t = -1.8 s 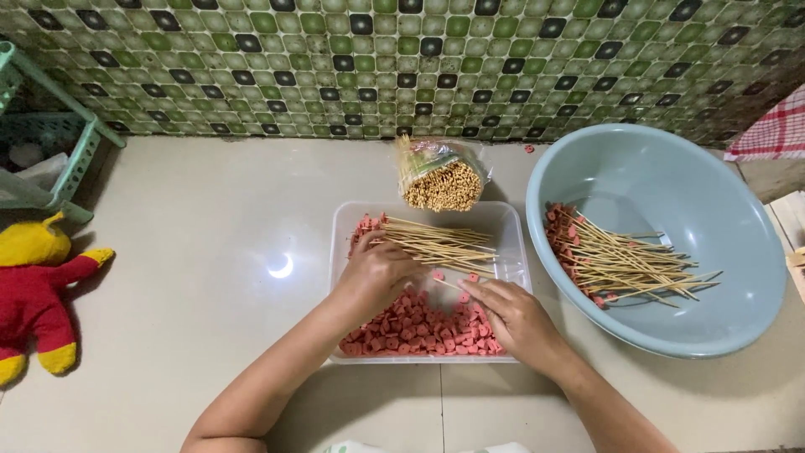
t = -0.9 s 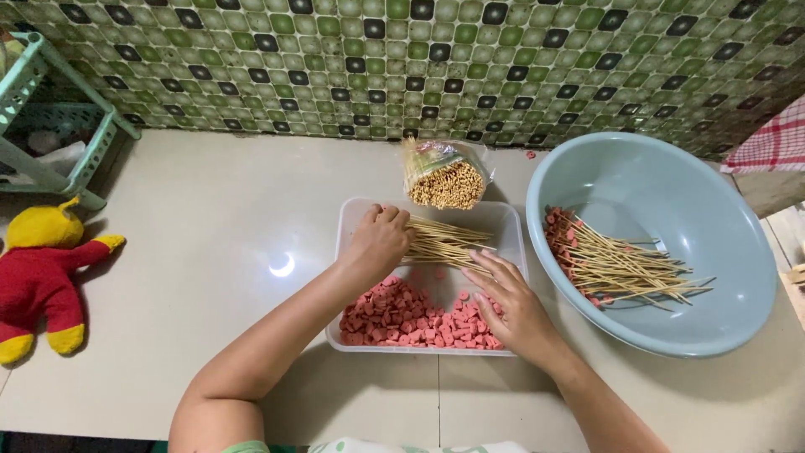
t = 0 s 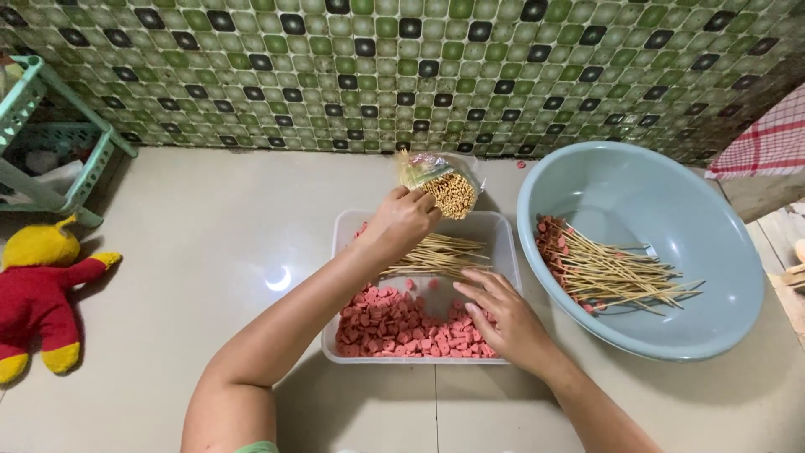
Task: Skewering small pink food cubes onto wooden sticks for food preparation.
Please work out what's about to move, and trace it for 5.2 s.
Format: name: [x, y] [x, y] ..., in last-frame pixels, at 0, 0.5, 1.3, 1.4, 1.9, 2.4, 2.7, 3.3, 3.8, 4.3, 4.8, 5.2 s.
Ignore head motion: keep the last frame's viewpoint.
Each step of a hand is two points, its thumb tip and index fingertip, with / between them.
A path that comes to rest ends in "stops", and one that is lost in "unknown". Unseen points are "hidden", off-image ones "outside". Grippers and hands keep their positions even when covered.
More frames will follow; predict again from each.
wooden skewer: hidden hidden hidden hidden [443, 227] [462, 275] [461, 263] [463, 255] [455, 256] stops
left hand: [430, 212]/[432, 215] [430, 216]/[438, 211] [428, 214]/[430, 212] [426, 216]/[434, 209] [455, 257]/[449, 265] [495, 354]/[492, 351] [482, 331]/[477, 334] [462, 349]/[474, 331] [461, 355]/[465, 351] [462, 357]/[453, 347] [453, 346]/[456, 349] [453, 355]/[458, 355]
right hand: [469, 307]/[453, 286] [471, 309]/[456, 287] [473, 310]/[458, 291] [473, 310]/[458, 291] [483, 296]/[472, 258] [474, 310]/[453, 298] [487, 322]/[462, 305] [487, 301]/[483, 256] [488, 304]/[478, 260] stops

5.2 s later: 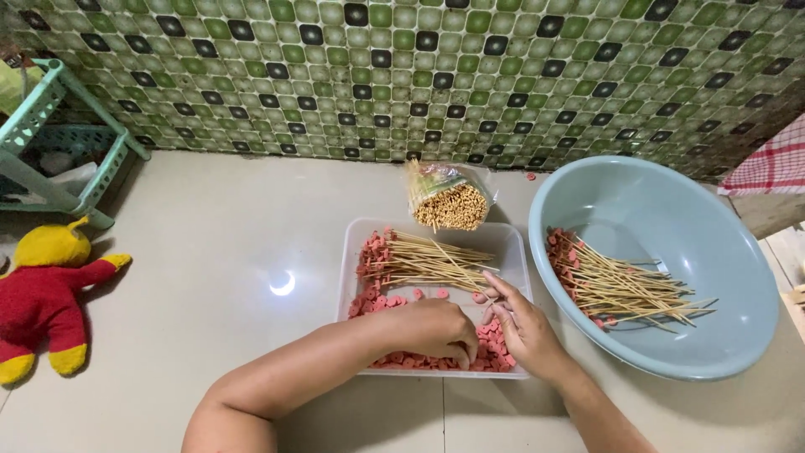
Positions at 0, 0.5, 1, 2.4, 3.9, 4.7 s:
wooden skewer: hidden hidden hidden hidden [445, 242] [468, 284]
left hand: [462, 363]/[466, 364] [460, 294]/[464, 293] [438, 227]/[436, 207] [448, 253]/[476, 248] [465, 282]/[465, 290] [479, 351]/[459, 344]
right hand: [496, 311]/[485, 272] [492, 309]/[487, 272] [498, 304]/[487, 274] [499, 302]/[484, 279] [490, 306]/[472, 281] [489, 312]/[471, 302]

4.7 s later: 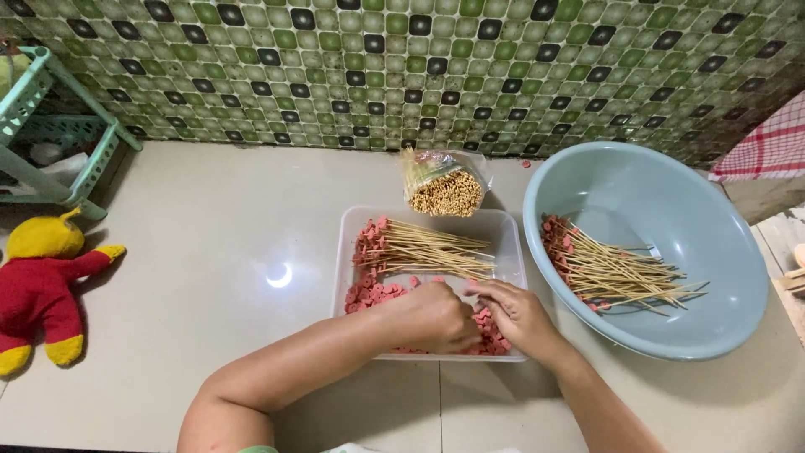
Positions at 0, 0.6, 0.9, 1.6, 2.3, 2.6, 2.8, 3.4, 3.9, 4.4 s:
wooden skewer: [463, 272] [472, 247] [471, 247] [474, 246] [453, 250] [454, 248] [454, 249] [458, 250] [458, 249] [452, 256]
left hand: [474, 337]/[455, 331] [455, 349]/[475, 343] [462, 345]/[473, 344] [445, 272]/[457, 268] [422, 218]/[423, 209] [420, 216]/[424, 209] [421, 219]/[423, 210] [422, 222]/[423, 214] [423, 223]/[429, 209] [426, 234]/[433, 228]
right hand: [484, 299]/[466, 290] [493, 290]/[478, 270] [493, 290]/[478, 270] [493, 288]/[480, 269] [498, 298]/[481, 266] [500, 298]/[481, 264] [501, 301]/[481, 264] [505, 304]/[482, 265] [503, 303]/[479, 264] [502, 304]/[474, 268]

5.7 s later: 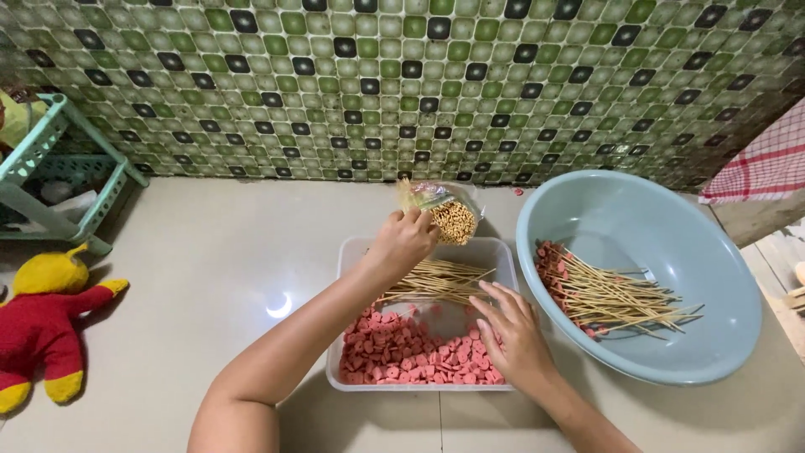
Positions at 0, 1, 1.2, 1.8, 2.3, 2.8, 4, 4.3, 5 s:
wooden skewer: hidden [447, 253] [463, 289] [455, 285] [452, 287] [452, 286] [450, 293] [444, 290] [450, 287]
left hand: [423, 230]/[431, 222] [463, 283]/[476, 283] [499, 360]/[500, 366] [447, 350]/[454, 345] [457, 374]/[472, 349] [454, 377]/[456, 358] [425, 318]/[439, 309] [418, 289]/[425, 277] [409, 261]/[411, 257]
right hand: [481, 323]/[472, 298] [483, 322]/[479, 288] [498, 313]/[486, 282] [489, 322]/[479, 295] [489, 321]/[479, 292] [491, 321]/[477, 295] [492, 321]/[477, 294] [499, 336]/[469, 301] [504, 332]/[473, 296]

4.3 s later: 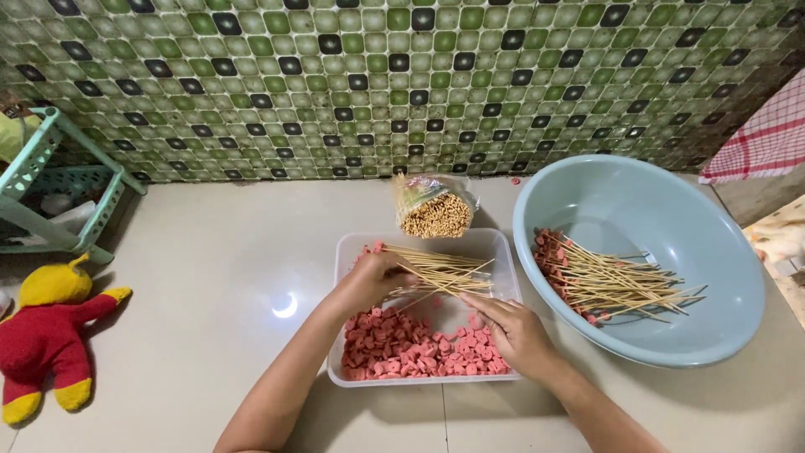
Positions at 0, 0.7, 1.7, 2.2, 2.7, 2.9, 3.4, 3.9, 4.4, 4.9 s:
wooden skewer: [436, 284] [443, 281] [441, 281] [441, 281] [431, 274] [428, 267] hidden hidden hidden hidden
small pink food piece: hidden [402, 256] [403, 257] [405, 257] [384, 255] [377, 254] hidden hidden hidden hidden
left hand: [411, 285]/[418, 273] [401, 257]/[404, 253] [401, 263]/[403, 254] [407, 264]/[405, 257] [390, 259]/[392, 254] [387, 258]/[385, 255] [381, 263]/[384, 257] [409, 257]/[410, 243] [410, 238]/[416, 240] [448, 287]/[453, 295]
right hand: [493, 329]/[462, 295] [500, 324]/[466, 289] [500, 327]/[463, 291] [496, 327]/[462, 292] [480, 312]/[467, 283] [481, 315]/[468, 286] [473, 317]/[462, 295] [469, 318]/[457, 301] [469, 318]/[458, 302] [484, 302]/[464, 285]

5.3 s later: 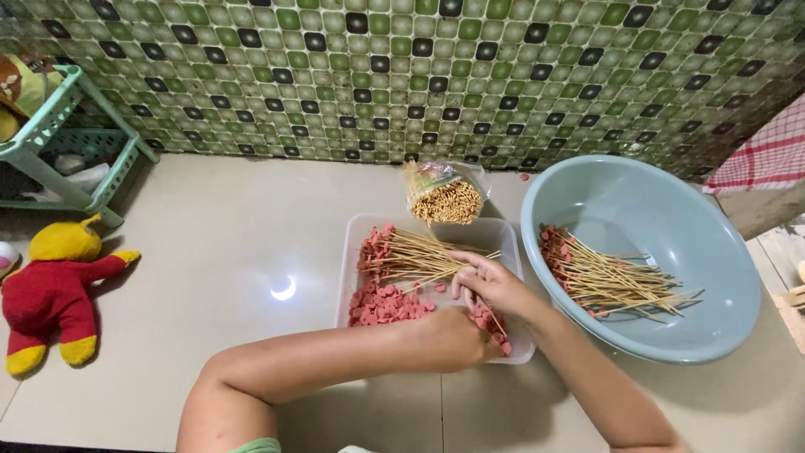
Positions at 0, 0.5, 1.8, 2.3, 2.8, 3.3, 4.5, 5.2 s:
wooden skewer: [484, 306] [450, 271] [454, 271] [454, 266] [446, 263] [446, 259] [450, 262] [451, 272]
left hand: [478, 351]/[491, 346] [457, 346]/[465, 319] [450, 326]/[446, 327] [412, 305]/[408, 303] [409, 249]/[411, 242] [407, 243]/[410, 236] [415, 246]/[417, 228] [419, 260]/[423, 251]
right hand: [459, 274]/[448, 253] [458, 278]/[440, 264] [460, 282]/[441, 265] [463, 281]/[446, 262] [464, 282]/[439, 257] [469, 283]/[443, 257] [468, 282]/[442, 257] [470, 290]/[441, 266]

